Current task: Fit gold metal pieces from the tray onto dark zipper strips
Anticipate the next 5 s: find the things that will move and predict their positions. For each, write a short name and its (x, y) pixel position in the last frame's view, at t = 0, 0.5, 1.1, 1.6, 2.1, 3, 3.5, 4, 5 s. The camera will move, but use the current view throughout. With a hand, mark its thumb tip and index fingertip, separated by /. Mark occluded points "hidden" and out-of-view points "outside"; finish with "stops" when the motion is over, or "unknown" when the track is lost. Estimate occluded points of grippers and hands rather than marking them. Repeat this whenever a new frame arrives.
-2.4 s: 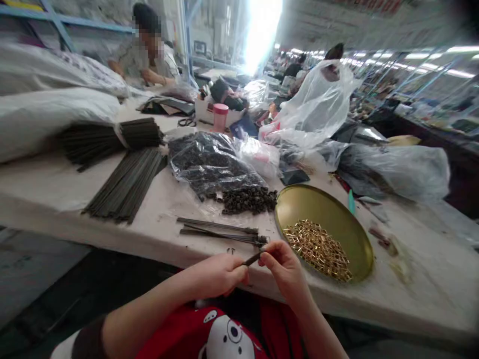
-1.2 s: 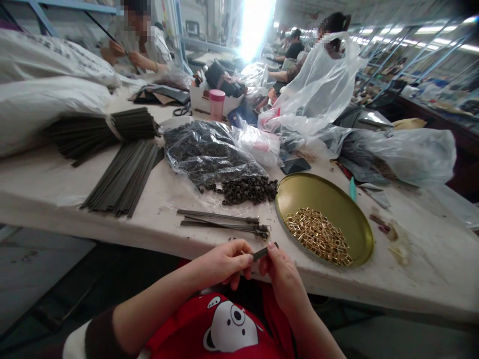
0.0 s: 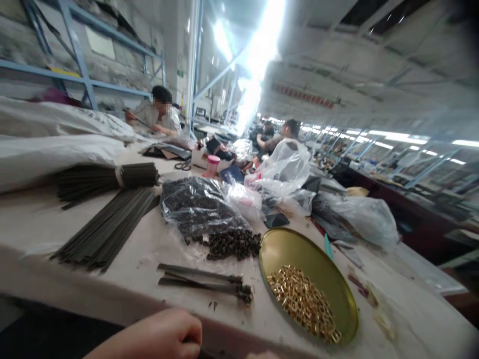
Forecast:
dark strip: hidden hidden (233, 295) (230, 323) (233, 313) (227, 317) (220, 332) (220, 334) (218, 357)

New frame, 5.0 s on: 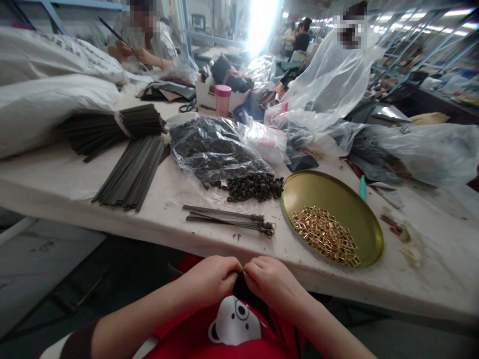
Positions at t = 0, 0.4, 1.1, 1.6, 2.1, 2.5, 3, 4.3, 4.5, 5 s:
dark strip: (241, 273) (242, 274) (243, 255) (245, 252) (240, 232) (247, 222) (247, 217) (255, 227) (257, 219) (250, 222)
gold metal buckle: hidden hidden hidden hidden hidden hidden hidden (290, 207) (271, 221) (256, 233)
small black loop: hidden hidden hidden hidden hidden hidden (274, 198) (274, 211) stops
left hand: (235, 277)/(241, 285) (237, 277)/(244, 286) (238, 265)/(245, 266) (243, 257)/(251, 259) (236, 239)/(240, 242) (242, 226)/(242, 230) (245, 220)/(244, 226) (253, 235)/(248, 239) (256, 226)/(254, 232) (256, 227)/(252, 237)
right hand: (247, 273)/(249, 286) (252, 269)/(251, 280) (248, 258)/(248, 263) (252, 254)/(252, 263) (245, 274)/(253, 290) (285, 199)/(282, 201) (274, 200)/(276, 203) (292, 210)/(286, 212) (273, 219)/(263, 219) (256, 229)/(250, 233)

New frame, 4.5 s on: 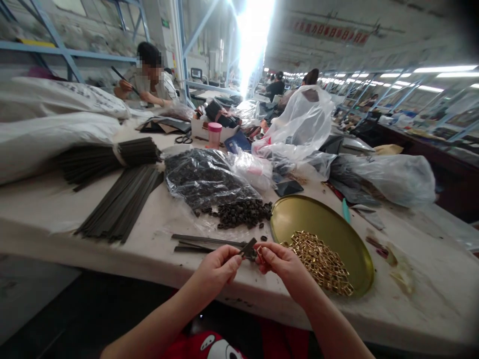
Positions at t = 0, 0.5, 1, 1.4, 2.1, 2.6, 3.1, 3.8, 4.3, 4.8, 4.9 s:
dark strip: (245, 249) (240, 252) (235, 260) (235, 264) (234, 268) (238, 269) (238, 275) (237, 276) stops
gold metal buckle: (260, 251) (245, 264) (244, 274) (244, 278) (243, 282) (243, 283) (252, 272) (248, 274) (244, 274) (242, 278) (242, 278)
left hand: (244, 258)/(243, 264) (245, 258)/(241, 269) (240, 265)/(236, 274) (239, 271)/(236, 282) (240, 276)/(235, 285) (244, 276)/(237, 290) (231, 284)/(231, 296) (231, 282)/(231, 295) (242, 276)/(236, 286) (240, 281)/(238, 285) (240, 281)/(238, 285)
right hand: (261, 249)/(253, 249) (245, 260)/(240, 264) (244, 280)/(239, 257) (245, 284)/(240, 262) (243, 286)/(237, 267) (244, 282)/(242, 274) (256, 273)/(251, 260) (251, 274)/(246, 261) (243, 278)/(241, 265) (241, 281)/(239, 269) (241, 282)/(240, 269)

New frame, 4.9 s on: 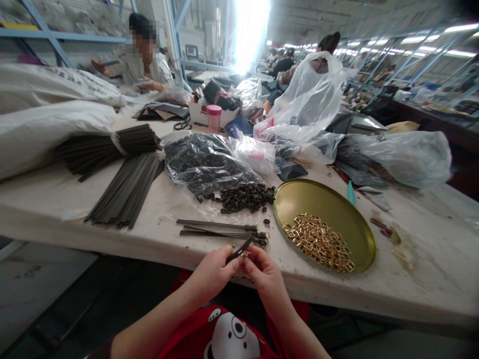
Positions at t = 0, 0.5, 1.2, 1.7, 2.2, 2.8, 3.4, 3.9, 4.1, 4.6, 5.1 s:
dark strip: (237, 253) (238, 248) (240, 260) (241, 263) (242, 263) (239, 279) (239, 276) (235, 269) (233, 271) (239, 268) (239, 261)
gold metal buckle: (244, 256) (249, 250) (239, 264) (241, 265) (244, 263) (242, 280) (245, 276) (240, 265) (238, 266) (245, 264) (245, 259)
left hand: (243, 259)/(240, 263) (234, 255)/(237, 262) (238, 266)/(239, 271) (243, 266)/(241, 274) (246, 262)/(238, 269) (242, 282)/(237, 285) (240, 280)/(241, 282) (242, 276)/(244, 276) (241, 281)/(245, 273) (237, 277)/(248, 277) (241, 266)/(246, 247)
right hand: (243, 259)/(242, 248) (252, 252)/(252, 245) (240, 262)/(240, 260) (244, 259)/(244, 263) (251, 267)/(244, 265) (246, 283)/(246, 286) (247, 278)/(248, 275) (249, 274)/(242, 272) (245, 280)/(237, 272) (248, 271)/(246, 269) (250, 270)/(241, 266)

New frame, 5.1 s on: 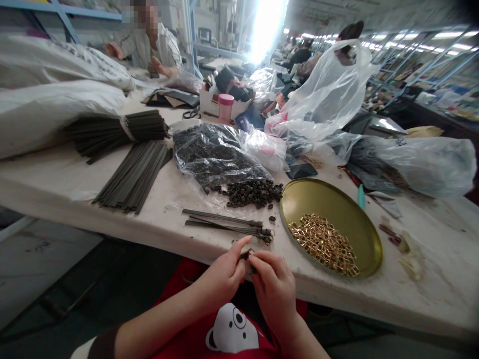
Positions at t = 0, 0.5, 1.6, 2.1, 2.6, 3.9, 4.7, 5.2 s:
dark strip: (245, 255) (255, 247) (245, 235) (249, 245) (245, 245) (249, 266) (248, 263) (246, 263)
gold metal buckle: (251, 253) (260, 242) (257, 232) (253, 243) (249, 244) hidden hidden (266, 259)
small black loop: (272, 219) (272, 219) (259, 232) (254, 242) (250, 245) hidden hidden (250, 263)
left hand: (247, 261)/(253, 242) (250, 254)/(258, 246) (255, 234)/(255, 239) (247, 246)/(253, 244) (244, 247)/(250, 243) (257, 269)/(255, 264) (248, 266)/(250, 276) (245, 270)/(246, 267)
right hand: (256, 265)/(247, 260) (257, 247)/(255, 251) (261, 235)/(263, 238) (259, 248)/(257, 247) (252, 248)/(250, 248) (264, 251)/(253, 240) (253, 254)/(252, 262) (254, 257)/(258, 262)

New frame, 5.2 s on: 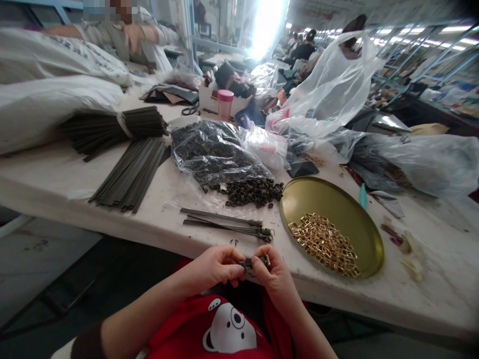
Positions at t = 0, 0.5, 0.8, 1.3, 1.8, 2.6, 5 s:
dark strip: (245, 264) (244, 275) (246, 279) (243, 284) (241, 284) (245, 284) hidden
gold metal buckle: (265, 260) (265, 270) (267, 276) (265, 281) (262, 284) hidden hidden
small black loop: (249, 264) (248, 275) (250, 279) (246, 284) (244, 284) hidden hidden
left hand: (244, 272)/(245, 269) (242, 284)/(250, 283) (246, 284)/(249, 281) (244, 290)/(251, 289) (239, 290)/(234, 303) (254, 296)/(249, 310) unknown
right hand: (253, 258)/(257, 264) (251, 270)/(254, 275) (253, 273)/(254, 280) (250, 277)/(252, 284) (250, 281)/(251, 286) (253, 286)/(243, 284) outside

